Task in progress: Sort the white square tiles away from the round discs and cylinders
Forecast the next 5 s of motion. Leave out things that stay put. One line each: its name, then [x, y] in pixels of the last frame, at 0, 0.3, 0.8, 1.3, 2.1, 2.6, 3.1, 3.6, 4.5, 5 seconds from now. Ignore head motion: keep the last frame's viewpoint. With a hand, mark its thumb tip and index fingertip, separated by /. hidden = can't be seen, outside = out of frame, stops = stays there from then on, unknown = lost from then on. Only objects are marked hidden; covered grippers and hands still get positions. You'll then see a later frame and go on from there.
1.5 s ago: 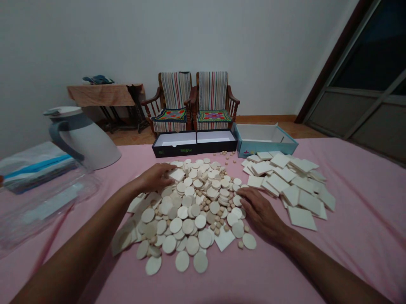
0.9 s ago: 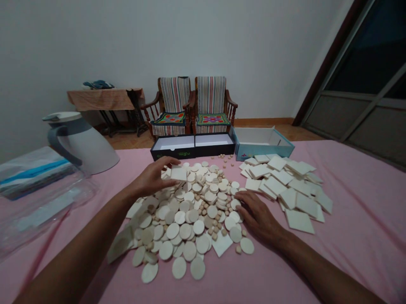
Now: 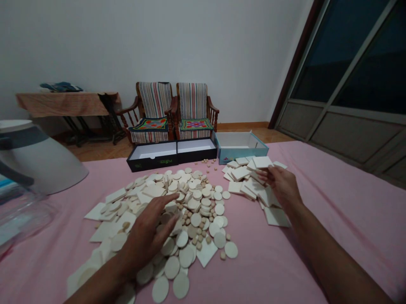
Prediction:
white square tile: [262, 162] [253, 167] [253, 167] [253, 167] hidden hidden hidden hidden hidden hidden
white square tile: [206, 252] [206, 252] [206, 252] [207, 252] [258, 165] stops
small wooden cylinder: hidden hidden hidden [237, 214] [237, 214] [222, 198] [203, 204] hidden hidden hidden
left hand: [177, 217]/[179, 197] [166, 215]/[171, 207] [166, 220]/[172, 215] [165, 219]/[171, 215] [161, 216]/[165, 212] [161, 215]/[164, 212] [162, 218]/[168, 213] stops
right hand: [263, 166]/[263, 170] [249, 178]/[248, 179] [207, 243]/[203, 247] [211, 261]/[198, 245] [251, 181]/[252, 177] [236, 197]/[232, 198] [224, 204]/[220, 206] [226, 200]/[221, 200] [194, 174]/[194, 182] [210, 178]/[205, 178]

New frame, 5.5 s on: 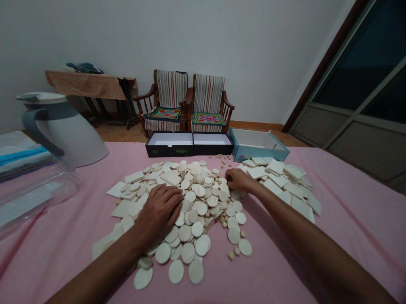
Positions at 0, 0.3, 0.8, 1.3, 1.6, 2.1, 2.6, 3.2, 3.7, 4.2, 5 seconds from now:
small wooden cylinder: [231, 255] [231, 255] [231, 255] [231, 255] [231, 255] [231, 255] [231, 255] [231, 255] [231, 255] [231, 241] [231, 220]
right hand: [231, 182]/[227, 181] [228, 165]/[224, 163] [225, 176]/[223, 176] [220, 175]/[217, 173] [224, 176]/[221, 175] [222, 176]/[217, 175] [227, 167]/[224, 164] [228, 175]/[225, 174] [229, 194]/[227, 197] [236, 256]/[236, 270] [238, 222]/[232, 226]

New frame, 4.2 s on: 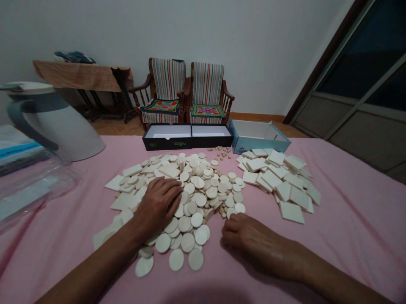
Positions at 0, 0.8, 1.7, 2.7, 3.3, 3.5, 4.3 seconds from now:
small wooden cylinder: [229, 231] [229, 211] [231, 157] hidden hidden hidden hidden
right hand: [234, 245]/[234, 258] [237, 213]/[231, 216] [236, 167]/[229, 164] [247, 213]/[244, 212] [235, 180]/[230, 180] [234, 180]/[228, 180] [230, 191]/[220, 184]

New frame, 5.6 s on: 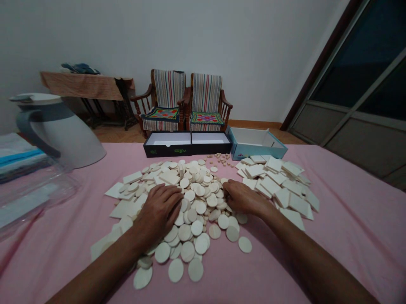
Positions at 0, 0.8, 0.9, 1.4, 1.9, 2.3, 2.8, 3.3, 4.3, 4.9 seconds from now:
white square tile: hidden hidden hidden hidden [178, 167] [181, 165] [221, 178] [277, 165] hidden hidden
white square tile: hidden hidden hidden hidden hidden hidden hidden hidden [167, 179] [203, 176]
left hand: [180, 203]/[185, 198] [179, 203]/[185, 199] [179, 203]/[185, 199] [172, 184]/[176, 177] [182, 173]/[178, 167] [186, 172]/[183, 160] [224, 187]/[227, 166] [229, 194]/[234, 180] [172, 189]/[172, 180] [199, 175]/[197, 178]
right hand: [232, 198]/[227, 198] [216, 172]/[213, 172] [218, 173]/[213, 173] [233, 191]/[226, 192] [243, 202]/[236, 202] [244, 202]/[238, 202] [244, 194]/[241, 199] [271, 170]/[268, 178] [254, 184]/[252, 189] [250, 189]/[245, 190]

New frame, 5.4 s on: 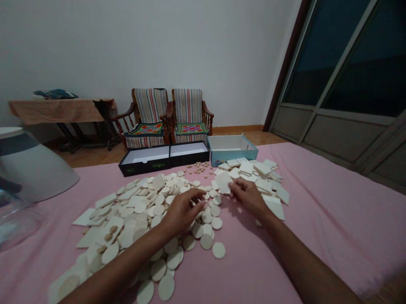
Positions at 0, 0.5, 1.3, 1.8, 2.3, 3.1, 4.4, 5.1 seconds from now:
white square tile: [223, 182] [234, 174] hidden hidden hidden hidden hidden hidden
white square tile: [159, 182] [159, 182] [158, 182] [207, 196] [251, 160] [248, 166] hidden hidden
left hand: [205, 202]/[208, 197] [185, 204]/[189, 203] [156, 186]/[157, 181] [203, 190]/[199, 190] [218, 189]/[216, 179] [209, 195]/[208, 177] unknown
right hand: [228, 183]/[231, 192] [234, 180]/[233, 181] [223, 193]/[221, 194] [215, 199]/[213, 201] [247, 161]/[248, 166] [227, 176]/[227, 178] outside/[90, 276] [147, 223]/[144, 216]

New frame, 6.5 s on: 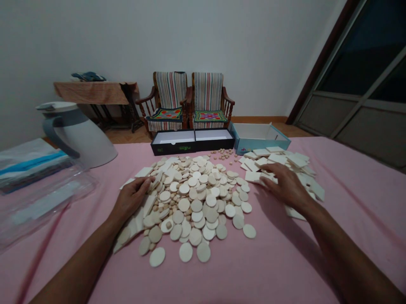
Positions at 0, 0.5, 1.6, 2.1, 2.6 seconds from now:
white square tile: [148, 203] [148, 203] [157, 194] [148, 199] [249, 165]
left hand: [153, 180]/[155, 180] [137, 176]/[141, 178] [157, 184]/[160, 180] [141, 181]/[144, 179] [144, 182]/[145, 180]
right hand: [263, 177]/[260, 169] [189, 192]/[182, 187] [173, 193]/[168, 182] [157, 205]/[153, 195] [259, 163]/[255, 169]

